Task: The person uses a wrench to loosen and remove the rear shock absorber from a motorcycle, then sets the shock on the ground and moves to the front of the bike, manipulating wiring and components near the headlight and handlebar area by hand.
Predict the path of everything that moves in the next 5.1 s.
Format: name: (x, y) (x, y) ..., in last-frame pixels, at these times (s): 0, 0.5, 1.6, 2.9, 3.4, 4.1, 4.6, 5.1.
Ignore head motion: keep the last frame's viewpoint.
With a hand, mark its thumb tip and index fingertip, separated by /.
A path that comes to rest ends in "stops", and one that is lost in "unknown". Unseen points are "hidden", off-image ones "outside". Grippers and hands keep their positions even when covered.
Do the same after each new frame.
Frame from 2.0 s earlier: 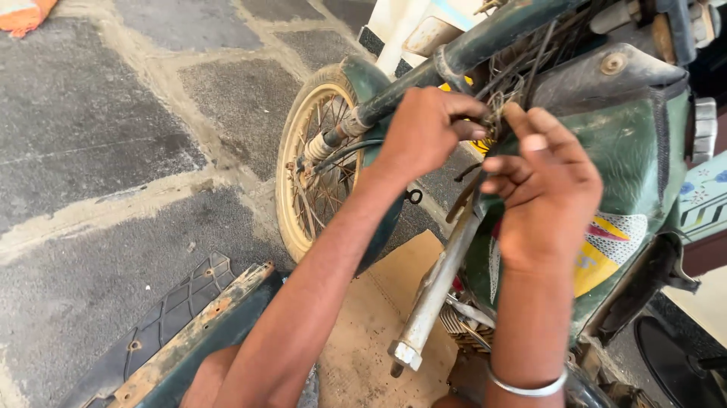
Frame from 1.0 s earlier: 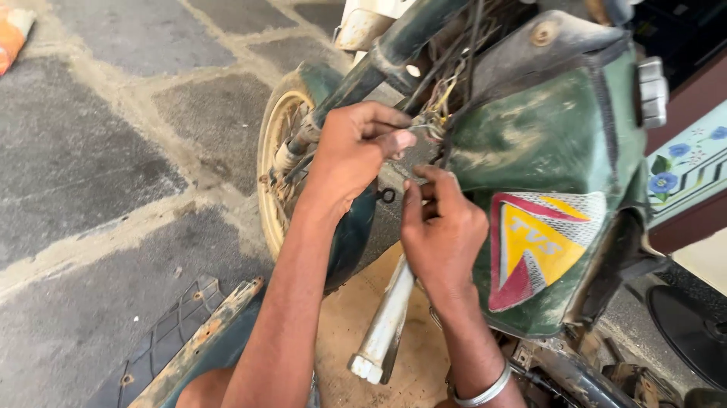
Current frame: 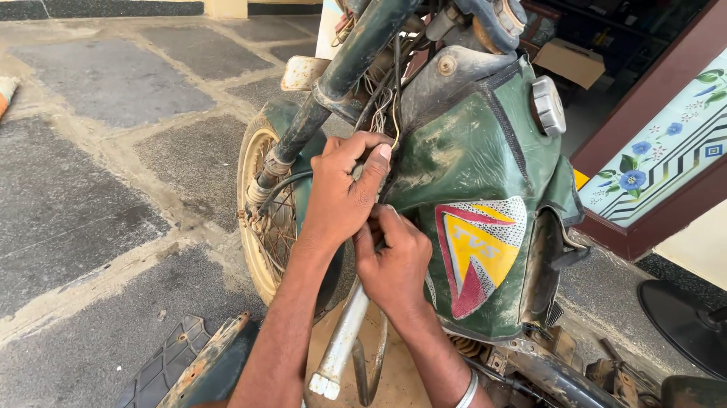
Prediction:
bundle of thin coloured electrical wires: (384, 113) (381, 123) (390, 136) (380, 117) (372, 124) (381, 124) (378, 130) (382, 137)
left hand: (387, 152)/(385, 143) (368, 156)/(389, 164) (387, 170)/(409, 165) (376, 128)/(385, 128) (368, 133)/(378, 131) (390, 140)/(386, 145) (378, 141)/(376, 148) (377, 173)/(382, 151)
right hand: (360, 220)/(368, 220) (362, 222)/(367, 214) (366, 217)/(400, 167) (377, 168)/(365, 185) (370, 178)/(366, 198) (364, 181)/(354, 192) (361, 188)/(370, 179) (377, 185)/(370, 179)

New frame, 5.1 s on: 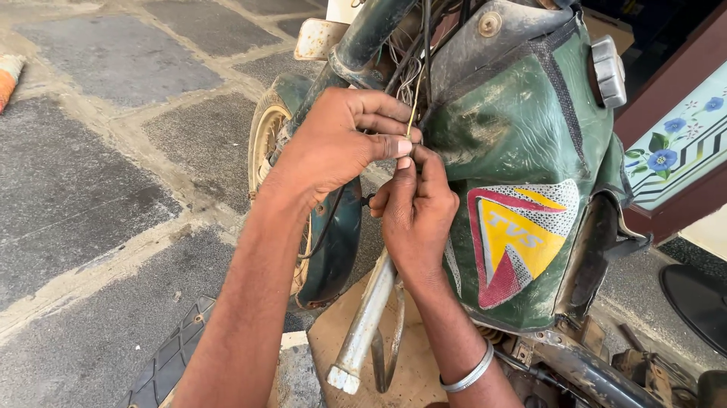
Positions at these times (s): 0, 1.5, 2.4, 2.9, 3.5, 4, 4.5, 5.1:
left hand: (404, 145)/(411, 120) (411, 140)/(409, 113) (411, 117)/(414, 127) (395, 121)/(397, 133) (394, 118)/(396, 136) (411, 155)/(411, 146) (413, 163)/(414, 135) (417, 147)/(414, 143)
right hand: (404, 159)/(396, 152) (395, 163)/(396, 162) (388, 164)/(391, 159) (384, 174)/(384, 168) (386, 174)/(386, 172) (397, 167)/(394, 163) (409, 164)/(407, 153) (406, 168)/(405, 162)

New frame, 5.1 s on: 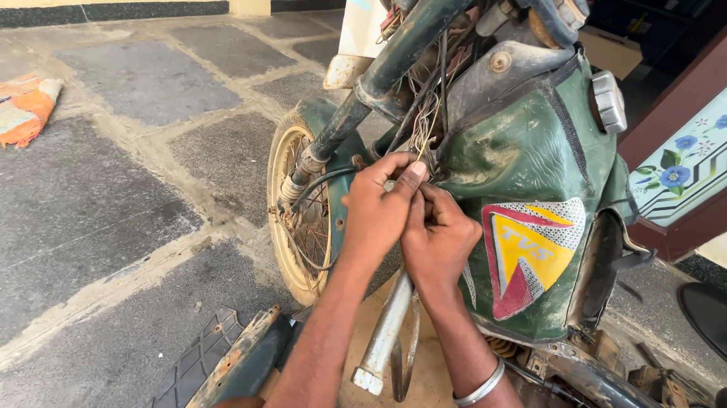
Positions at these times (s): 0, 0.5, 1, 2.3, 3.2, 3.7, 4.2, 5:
bundle of thin coloured electrical wires: (424, 134) (427, 137) (424, 135) (422, 141) (409, 109) (416, 114) (408, 126) (370, 96)
motorcycle front wheel with green fender and fork: (311, 202) (311, 202) (311, 202) (311, 202) (311, 202) (311, 202) (300, 191) (293, 191)
left hand: (428, 171)/(425, 167) (419, 174)/(427, 178) (412, 169)/(426, 178) (417, 166)/(410, 153) (415, 157)/(410, 131) (402, 198)/(411, 150) (343, 262)/(364, 237) (324, 276)/(340, 269)
right hand: (418, 191)/(417, 185) (416, 195)/(419, 189) (427, 204)/(439, 193) (421, 201)/(426, 177) (411, 197)/(420, 175) (417, 189)/(422, 170) (399, 184)/(409, 167) (372, 120)/(383, 116)

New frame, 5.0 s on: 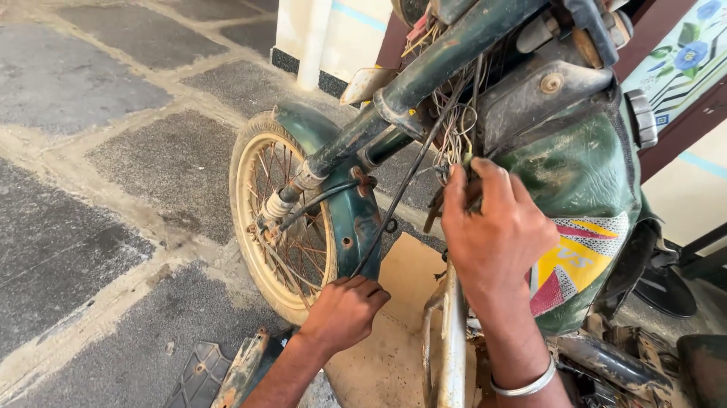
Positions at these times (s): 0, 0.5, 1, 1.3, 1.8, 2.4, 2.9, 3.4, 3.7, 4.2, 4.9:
bundle of thin coloured electrical wires: (456, 142) (457, 126) (445, 137) (457, 128) (468, 143) (450, 148) (451, 150) (446, 147) stops
left hand: (368, 309)/(383, 299) (366, 304)/(379, 295) (368, 298)/(378, 290) (371, 292)/(381, 284) (362, 304)/(373, 293) (369, 296)/(372, 291) stops
right hand: (459, 168)/(475, 165) (452, 138)/(466, 154) (454, 166)/(460, 168) (456, 159)/(464, 156) (456, 170)/(473, 172) (447, 186)/(458, 150) (445, 185)/(465, 154) (437, 192)/(461, 144) (439, 189)/(466, 143) (440, 187)/(462, 144) (432, 183)/(468, 120)

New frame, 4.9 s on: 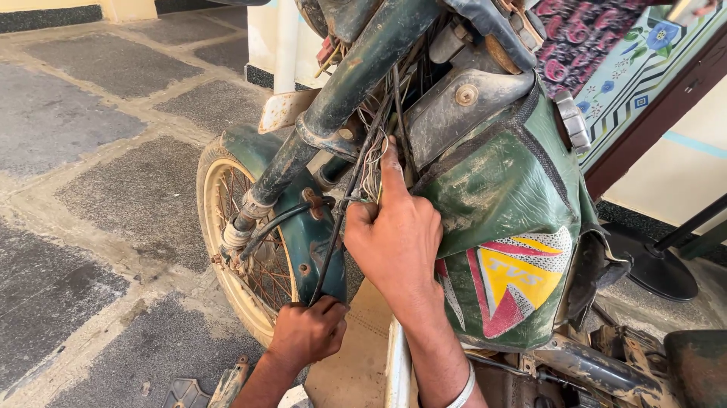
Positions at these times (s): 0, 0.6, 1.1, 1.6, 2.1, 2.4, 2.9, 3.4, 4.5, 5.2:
bundle of thin coloured electrical wires: (371, 168) (375, 158) (369, 165) (373, 159) hidden hidden hidden hidden hidden (411, 174)
left hand: (341, 319)/(341, 313) (341, 321)/(341, 315) (344, 320)/(345, 312) (332, 234)/(331, 226) (434, 121)/(414, 124) (453, 115)/(442, 133) (437, 123)/(434, 138) (438, 118)/(432, 136) (415, 100)/(401, 117) (433, 99)/(405, 110)
right hand: (364, 204)/(394, 138) (356, 183)/(408, 116) (348, 182)/(397, 128) (361, 184)/(387, 141) (361, 183)/(394, 175) (375, 186)/(406, 175) (368, 196)/(402, 188) (382, 208)/(406, 191) (398, 211)/(423, 194) (390, 202)/(408, 178)

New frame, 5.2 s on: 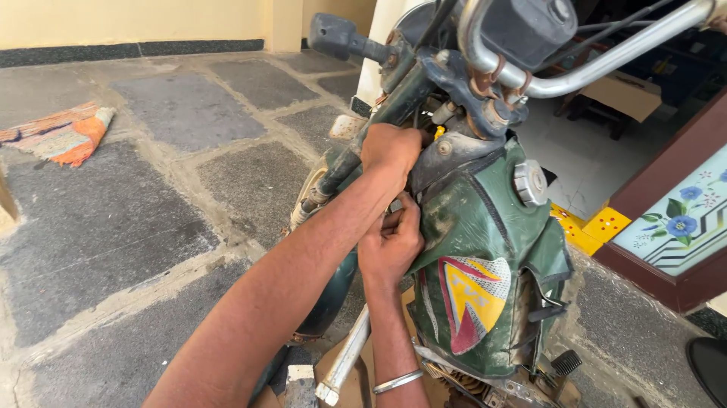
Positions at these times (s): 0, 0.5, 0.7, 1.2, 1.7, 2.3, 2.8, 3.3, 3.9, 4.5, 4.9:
bundle of thin coloured electrical wires: (400, 190) (394, 198) (395, 183) (393, 180) (386, 182) (380, 191) (382, 213) (385, 204) (365, 204) (369, 203) (382, 209)
left hand: (425, 137)/(409, 144) (422, 133)/(413, 153) (392, 161)/(387, 168) (385, 188)/(385, 177) (375, 203)/(373, 194) (352, 197)/(356, 218) (367, 254)/(370, 230) (382, 245)/(386, 236) (376, 222)/(386, 235) (364, 225)/(379, 239) (383, 240)/(387, 250)
right hand: (376, 206)/(395, 192) (377, 209)/(394, 192) (379, 208)/(393, 196) (381, 212)/(395, 198) (379, 215)/(391, 202) (380, 215)/(392, 201) (353, 319)/(359, 306) (350, 325)/(354, 313) (356, 332)/(359, 319) stops

